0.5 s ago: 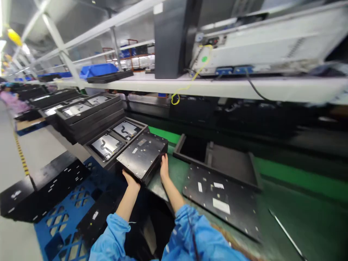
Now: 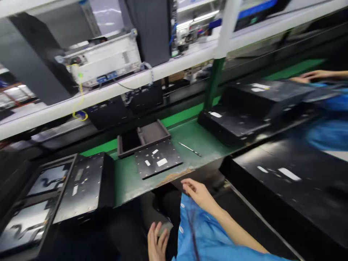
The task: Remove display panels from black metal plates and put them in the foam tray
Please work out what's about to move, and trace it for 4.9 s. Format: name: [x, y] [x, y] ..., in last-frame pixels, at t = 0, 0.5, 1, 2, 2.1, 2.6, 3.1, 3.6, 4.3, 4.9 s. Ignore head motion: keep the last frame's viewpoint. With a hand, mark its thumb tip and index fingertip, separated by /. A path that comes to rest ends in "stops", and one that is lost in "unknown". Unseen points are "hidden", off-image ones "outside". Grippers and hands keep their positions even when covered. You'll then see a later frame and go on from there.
thin metal pry tool: [190, 149] [187, 147] [196, 139] [197, 187] [196, 184] [187, 175] [191, 174] [191, 168] [185, 164] [166, 165]
black metal plate with gray labels: hidden hidden hidden [163, 161] [163, 162] [162, 160] [163, 162] [163, 161] [159, 156] [158, 152]
display panel with flex cable: hidden hidden hidden hidden hidden hidden hidden hidden [173, 166] [160, 173]
right hand: [182, 185]/[179, 184] [193, 148]/[195, 149] [202, 144]/[200, 147] [207, 193]/[201, 194] [202, 189]/[198, 190] [190, 179]/[186, 177] [192, 179]/[190, 175] [200, 173]/[191, 167] [191, 166]/[184, 162] [169, 170]/[162, 164]

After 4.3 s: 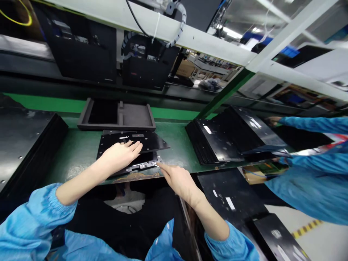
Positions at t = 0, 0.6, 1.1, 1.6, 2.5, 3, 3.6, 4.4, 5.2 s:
thin metal pry tool: [156, 165] [133, 158] [163, 198] [137, 148] [111, 99] [165, 144] [156, 160] hidden hidden
black metal plate with gray labels: [130, 145] [131, 141] [131, 140] [129, 150] [123, 151] [129, 149] [129, 151] [162, 186] hidden
display panel with flex cable: [142, 164] [123, 165] [143, 172] [213, 185] [99, 112] [101, 110] stops
left hand: [135, 154]/[141, 148] [136, 149]/[136, 146] [136, 148]/[138, 143] [136, 172]/[138, 157] [135, 170]/[136, 153] [123, 162]/[125, 153] [107, 158]/[98, 147] [131, 170]/[132, 161] [113, 161]/[114, 147]
right hand: [162, 170]/[155, 163] [135, 164]/[130, 155] [165, 176]/[154, 172] [218, 194]/[213, 194] [111, 103]/[113, 105] [157, 148]/[158, 146] [152, 164]/[154, 158] unknown

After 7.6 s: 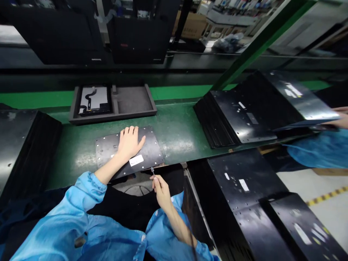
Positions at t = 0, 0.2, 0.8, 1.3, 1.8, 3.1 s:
thin metal pry tool: [153, 173] [155, 174] [158, 170] [158, 164] [154, 168] [196, 181]
black metal plate with three white labels: [129, 152] [129, 154] [127, 155] [116, 156] [111, 156] [161, 180]
left hand: [145, 137]/[139, 129] [144, 137]/[138, 129] [145, 161]/[144, 139] [132, 161]/[140, 155] [133, 161]/[139, 155] [130, 170]/[123, 154]
right hand: [155, 179]/[150, 180] [156, 179]/[151, 180] [163, 174]/[161, 178] [160, 169]/[161, 168] [153, 172]/[161, 175] [186, 183]/[180, 174]

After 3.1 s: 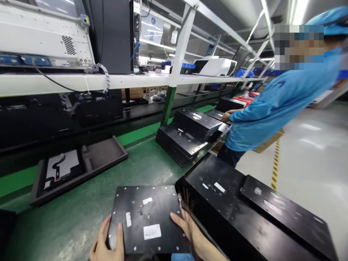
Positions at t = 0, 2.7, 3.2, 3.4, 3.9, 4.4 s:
thin metal pry tool: [181, 204] hidden hidden [162, 224] [160, 212] [159, 213]
black metal plate with three white labels: [148, 219] [184, 138] stops
black metal plate with small white sticker: hidden [111, 232] [134, 200] [129, 202] stops
right hand: [173, 211]/[167, 207] [123, 230]/[129, 225] [168, 236]/[163, 242] [163, 230]/[156, 239] [162, 217]/[157, 221] [159, 218]/[154, 221]

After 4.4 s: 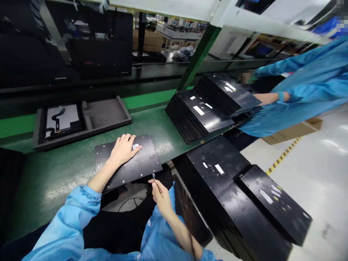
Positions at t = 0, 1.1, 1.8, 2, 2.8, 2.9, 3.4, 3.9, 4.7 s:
thin metal pry tool: [154, 178] [159, 171] [160, 170] [158, 170] [136, 178] [132, 180] [197, 213] [250, 194] [183, 108]
black metal plate with small white sticker: [128, 162] [127, 159] [127, 160] [126, 161] [126, 151] [123, 151] [127, 155] [127, 160] [129, 161]
display panel with flex cable: hidden hidden hidden hidden [130, 174] [135, 166] [153, 197] [244, 139] [160, 116]
left hand: [140, 146]/[136, 137] [133, 179]/[136, 168] [134, 178]/[138, 167] [134, 176]/[135, 166] [133, 157]/[130, 155] [132, 155]/[128, 154] [136, 162]/[135, 155] [137, 174]/[138, 165] [129, 175]/[127, 161]
right hand: [153, 182]/[148, 182] [162, 175]/[162, 175] [163, 174]/[161, 171] [164, 174]/[161, 171] [132, 176]/[127, 165] [132, 169]/[128, 165] [186, 191]/[174, 187] [247, 154]/[243, 154] [169, 112]/[172, 113]

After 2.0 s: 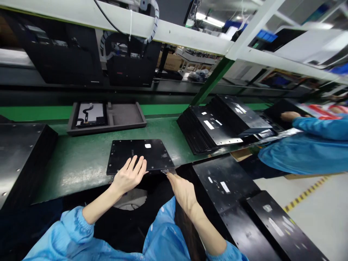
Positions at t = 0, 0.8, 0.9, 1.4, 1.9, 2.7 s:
thin metal pry tool: [164, 173] [144, 174] [141, 174] [200, 213] [254, 205] [196, 119]
black metal plate with small white sticker: [139, 156] [142, 146] [140, 145] [142, 150] [138, 156] [140, 157]
display panel with flex cable: hidden [139, 170] [145, 163] [162, 189] [249, 148] [175, 123]
left hand: [144, 170]/[146, 161] [148, 152]/[144, 150] [147, 150]/[143, 149] [149, 158]/[148, 152] [145, 171]/[148, 162] [138, 171]/[138, 157]
right hand: [170, 177]/[167, 174] [141, 171]/[138, 161] [143, 164]/[139, 160] [191, 191]/[179, 187] [253, 166]/[249, 167] [183, 121]/[185, 122]

